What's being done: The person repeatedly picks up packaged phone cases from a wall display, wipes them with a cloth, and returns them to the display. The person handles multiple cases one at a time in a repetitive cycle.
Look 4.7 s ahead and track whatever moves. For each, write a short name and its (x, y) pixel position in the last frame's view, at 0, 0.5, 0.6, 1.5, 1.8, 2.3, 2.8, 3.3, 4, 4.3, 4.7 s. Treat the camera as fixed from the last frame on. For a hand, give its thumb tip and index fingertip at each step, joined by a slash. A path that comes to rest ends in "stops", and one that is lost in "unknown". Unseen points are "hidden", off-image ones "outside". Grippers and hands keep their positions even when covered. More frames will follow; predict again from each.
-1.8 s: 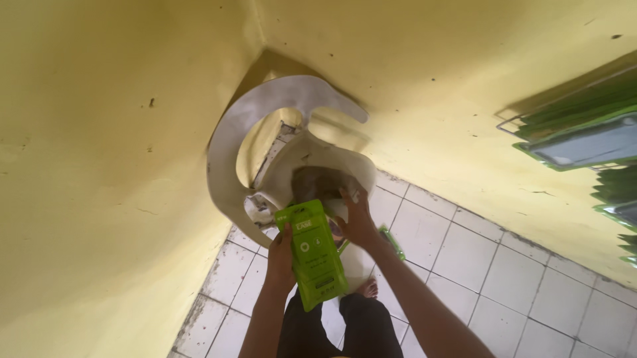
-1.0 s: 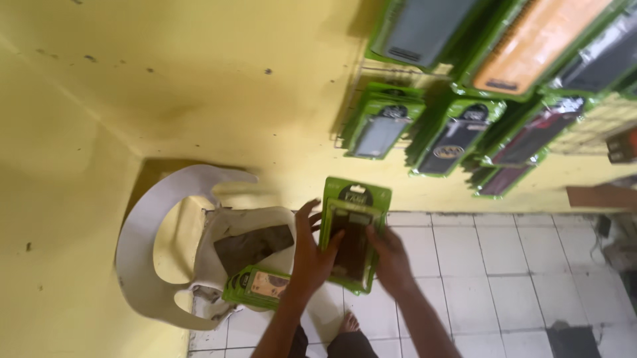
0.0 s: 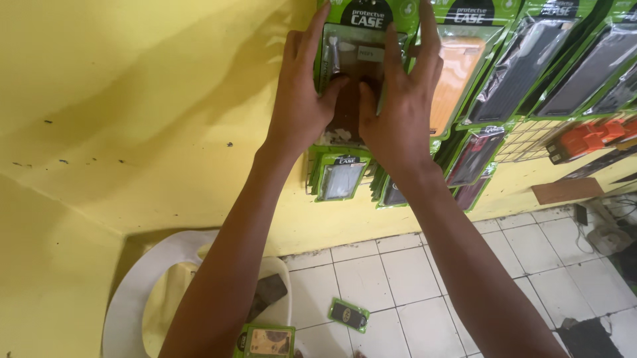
black phone case in green package: (362, 68) (356, 43) (355, 42) (337, 58) (324, 76) (342, 40) stops
peach patterned phone case in green package: (267, 341) (267, 341) (267, 341) (267, 341) (267, 341) (267, 341) (227, 349) (240, 349) outside outside outside
dark grey-brown wiping cloth: (269, 292) (269, 292) (269, 292) (269, 292) (269, 292) (269, 292) (269, 292) (269, 292) (197, 304) (198, 302) (161, 313)
left hand: (342, 81)/(323, 12) (340, 60)/outside (339, 59)/outside (326, 72)/(319, 15) (322, 92)/(309, 33) (250, 310)/(239, 301) outside outside outside outside (213, 330)/(214, 316)
right hand: (373, 84)/(389, 32) (357, 79)/(377, 17) (357, 77)/(376, 20) (337, 90)/(364, 36) (331, 117)/(353, 58) (292, 304)/(286, 280) outside/(278, 335) outside/(292, 356) (281, 305)/(286, 300) (277, 302)/(275, 299) (264, 286)/(261, 275)

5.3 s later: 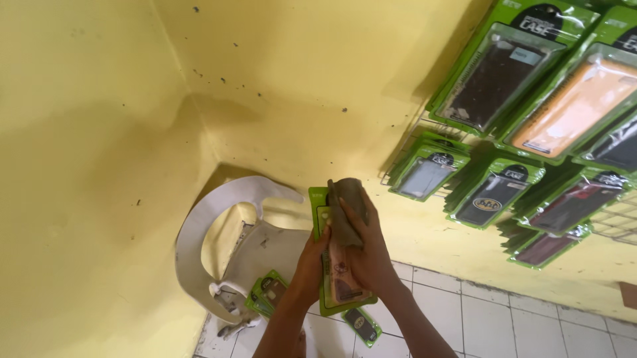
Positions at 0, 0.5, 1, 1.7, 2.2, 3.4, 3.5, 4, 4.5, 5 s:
peach patterned phone case in green package: (338, 254) (347, 262) (330, 203) (369, 222) (338, 249) (296, 296) (300, 307) (305, 314) (388, 259) (534, 182)
dark grey-brown wiping cloth: (346, 211) (344, 205) (336, 220) (383, 218) (382, 219) (348, 307) (349, 278) (332, 244) stops
left hand: (322, 229)/(338, 221) (327, 217)/(348, 210) (300, 182)/(325, 179) (365, 215)/(350, 197) (319, 230)/(338, 229) (277, 287)/(291, 286) (283, 295)/(297, 295) (293, 306)/(304, 308) (394, 284)/(384, 244) (497, 202)/(513, 154)
right hand: (345, 241)/(339, 198) (337, 234)/(331, 185) (330, 272)/(317, 226) (374, 243)/(369, 233) (382, 223)/(372, 218) (353, 314)/(355, 326) (355, 295)/(355, 294) (328, 295)/(333, 275) (390, 264)/(385, 262) (528, 202)/(544, 185)

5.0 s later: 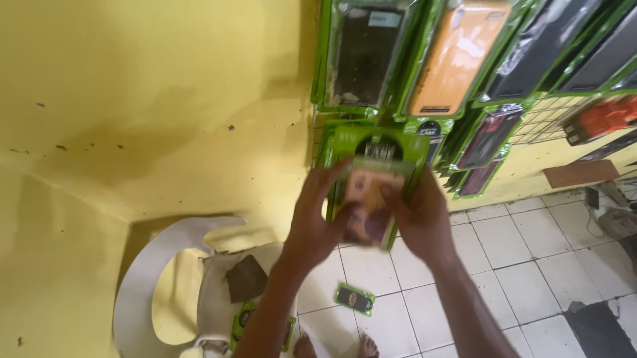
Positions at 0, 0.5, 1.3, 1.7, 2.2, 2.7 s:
peach patterned phone case in green package: (371, 189) (373, 63) (368, 50) (363, 66) (347, 103) hidden
left hand: (360, 205)/(350, 156) (356, 78)/outside (344, 92)/(337, 22) (341, 103)/(339, 40) (338, 147)/(320, 97) outside
right hand: (388, 190)/(396, 165) (390, 80)/(408, 6) (372, 100)/(388, 30) (360, 105)/(383, 38) (359, 132)/(371, 77) (314, 328)/(312, 306)

